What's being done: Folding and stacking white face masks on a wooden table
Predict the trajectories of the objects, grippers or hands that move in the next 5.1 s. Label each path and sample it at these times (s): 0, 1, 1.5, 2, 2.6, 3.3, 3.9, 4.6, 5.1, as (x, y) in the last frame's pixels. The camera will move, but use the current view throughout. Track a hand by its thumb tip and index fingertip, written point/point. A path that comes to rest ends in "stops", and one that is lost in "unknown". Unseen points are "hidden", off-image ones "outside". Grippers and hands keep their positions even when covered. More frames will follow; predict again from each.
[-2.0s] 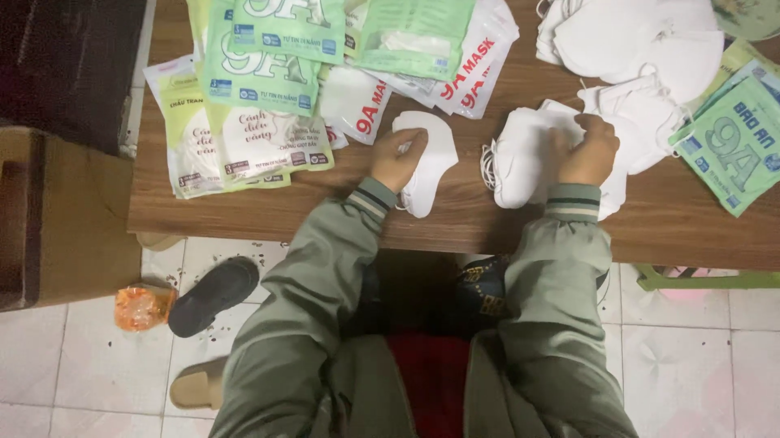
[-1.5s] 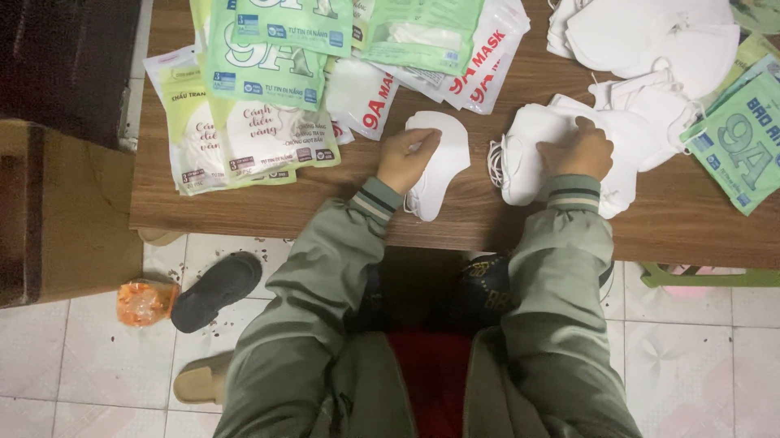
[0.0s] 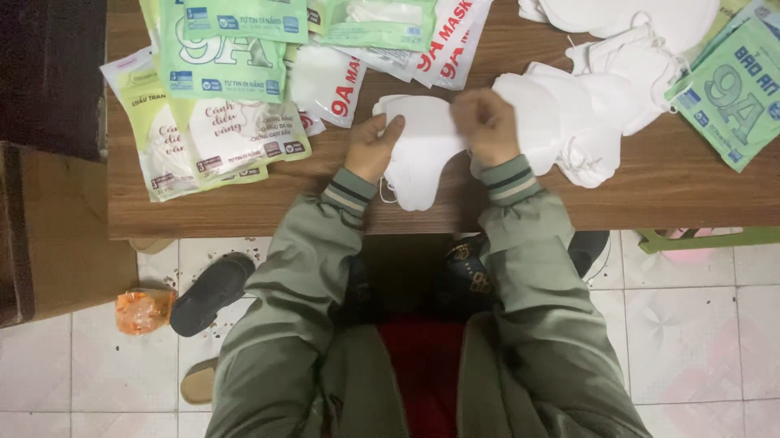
white face mask: (531, 119) (510, 127) (508, 125) (511, 112) (440, 152) (428, 154) stops
white face mask: hidden hidden hidden hidden (524, 120) (524, 120) (509, 125) stops
right hand: (454, 106)/(456, 99) (521, 123)/(546, 106) (521, 122)/(548, 97) (536, 95)/(546, 88) (451, 128)/(455, 105) (436, 127)/(444, 104) (527, 112)/(556, 86) (523, 126)/(556, 94) (532, 125)/(556, 97)

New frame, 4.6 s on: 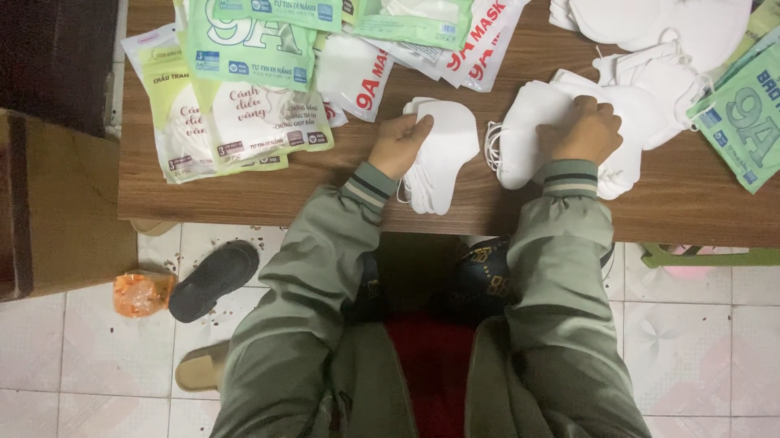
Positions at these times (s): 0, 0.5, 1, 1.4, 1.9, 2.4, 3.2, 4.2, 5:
white face mask: (529, 131) (530, 131) (531, 133) (531, 131) (532, 131) (537, 116) (454, 153) (456, 152) (449, 160)
right hand: (543, 131)/(579, 102) (552, 131)/(578, 105) (556, 128)/(576, 108) (552, 128)/(580, 111) (557, 129)/(568, 118) (551, 104)/(569, 86) (461, 131)/(471, 122) (541, 300)/(526, 307) outside/(596, 417)

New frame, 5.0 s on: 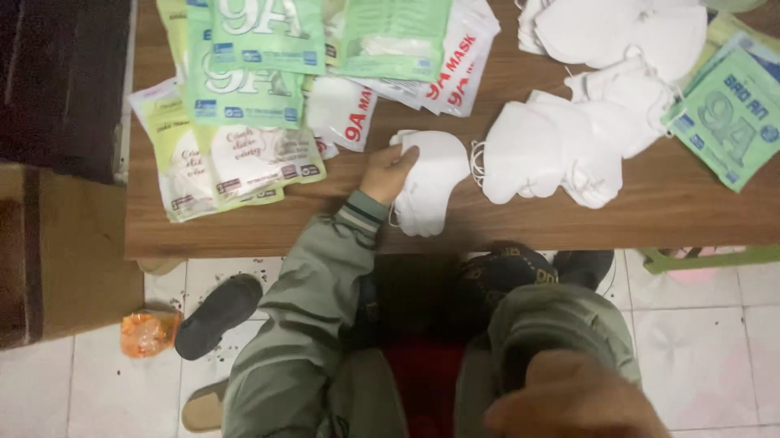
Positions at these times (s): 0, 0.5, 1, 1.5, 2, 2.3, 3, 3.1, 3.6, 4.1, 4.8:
white face mask: (434, 176) (434, 173) (429, 173) (429, 161) (430, 163) (429, 163) hidden hidden hidden hidden hidden
white face mask: (514, 148) (514, 145) (511, 147) (509, 145) (510, 144) (514, 139) (444, 165) (441, 168) (433, 170) stops
white face mask: hidden hidden hidden hidden hidden hidden (529, 138) (529, 138) (529, 138) (529, 138) (510, 146)
left hand: (419, 148)/(418, 149) (418, 143)/(418, 147) (411, 135)/(406, 134) (402, 134)/(409, 136) (402, 132)/(409, 134) (400, 133)/(408, 135) (404, 132)/(413, 137) (409, 133)/(417, 136) (411, 138)/(419, 137) (423, 157)/(433, 138) (415, 147)/(419, 136)
right hand: (634, 418)/(580, 403) (518, 150)/(546, 122) (516, 154)/(555, 112) (529, 142)/(551, 115) (541, 136)/(552, 116) (552, 115)/(555, 111) (469, 128)/(473, 123) (461, 133)/(466, 127) (440, 134)/(455, 117) (442, 137)/(449, 137) (525, 151)/(551, 128)

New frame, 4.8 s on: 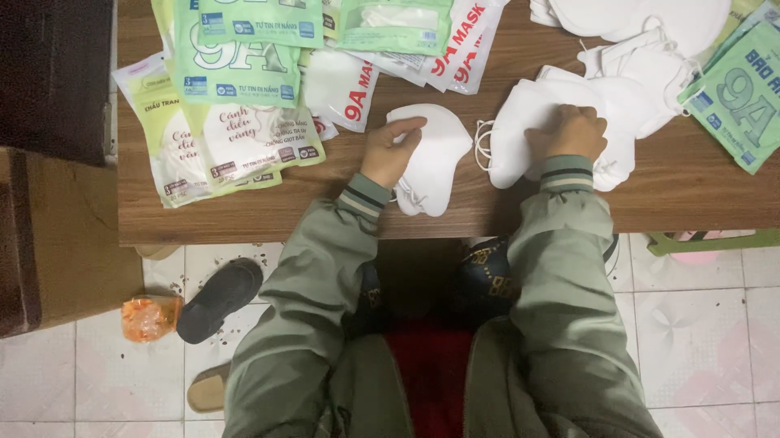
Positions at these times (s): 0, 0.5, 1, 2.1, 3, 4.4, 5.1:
white face mask: (518, 130) (519, 131) (517, 126) (435, 163) (437, 158) hidden hidden
white face mask: hidden hidden hidden (529, 123) (518, 127) (443, 156) (436, 160)
right hand: (532, 136)/(561, 111) (533, 135)/(565, 107) (534, 116)/(544, 107) (438, 142)/(445, 115) (533, 132)/(567, 99) (461, 123)/(464, 118) (481, 110)/(485, 109)

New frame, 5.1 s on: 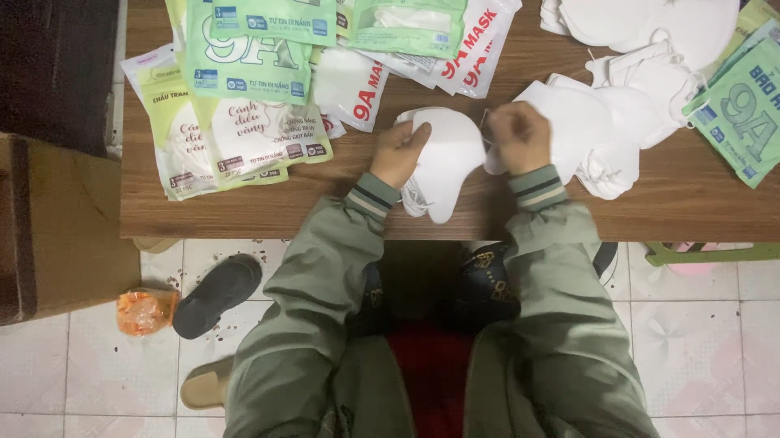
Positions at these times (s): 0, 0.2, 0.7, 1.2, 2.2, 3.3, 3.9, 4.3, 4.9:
stack of white face masks: (435, 164) (436, 164) (437, 164) (436, 161) (433, 163) (413, 129) (430, 144) stops
white face mask: (545, 119) (521, 127) (521, 127) (543, 108) (450, 160) (422, 124) (441, 140) stops
white face mask: hidden hidden hidden hidden (565, 126) (517, 128) (567, 130) (549, 132) (549, 130)
left hand: (435, 123)/(427, 127) (432, 122)/(428, 125) (430, 121)/(432, 124) (433, 116)/(420, 121) (439, 119)/(437, 122) (386, 89)/(389, 93) (408, 100)/(412, 102) (415, 106)/(415, 108) (417, 108)/(417, 108)
right hand: (491, 113)/(495, 112) (540, 122)/(566, 100) (543, 129)/(563, 109) (595, 99)/(599, 95) (479, 114)/(477, 111) (517, 127)/(552, 101) (580, 131)/(619, 100) (569, 127)/(604, 106) (565, 134)/(587, 124)

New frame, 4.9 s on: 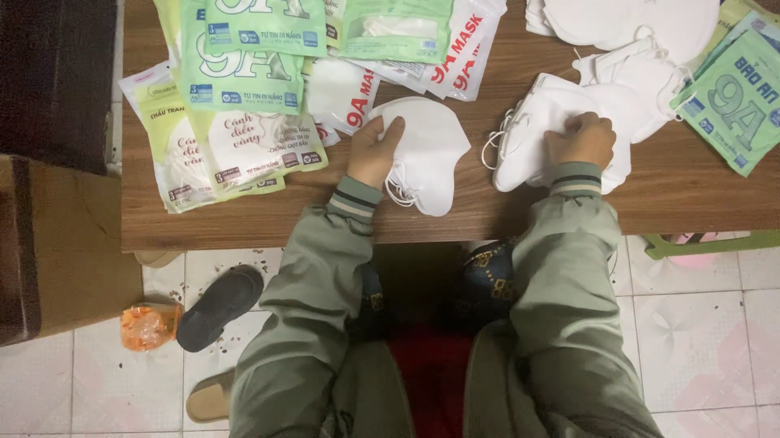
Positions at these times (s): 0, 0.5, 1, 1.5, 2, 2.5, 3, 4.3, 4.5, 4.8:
stack of white face masks: (420, 156) (419, 156) (420, 162) (421, 161) (386, 126) (415, 139) (424, 164) (419, 163) (419, 166) (424, 168)
white face mask: (536, 131) (559, 109) (443, 158) (431, 162) (393, 122) (422, 135) (433, 164) hidden hidden hidden
white face mask: hidden hidden (544, 131) (544, 131) (524, 138) (522, 140) (523, 139) (452, 159) (447, 163) (440, 169)
left hand: (404, 116)/(405, 116) (402, 117)/(402, 116) (406, 121)/(407, 123) (420, 126)/(419, 127) (328, 127)/(346, 124) (394, 108)/(397, 105) (425, 128)/(417, 126) (416, 119)/(418, 116) (416, 120)/(424, 120) (429, 127)/(424, 124)
right hand: (553, 135)/(573, 125) (585, 104)/(608, 100) (456, 133)/(467, 109) (443, 133)/(453, 111) (538, 120)/(562, 100) (534, 139)/(569, 112) (555, 124)/(565, 110) (478, 115)/(479, 112) (469, 118)/(471, 114) (457, 123)/(460, 118)

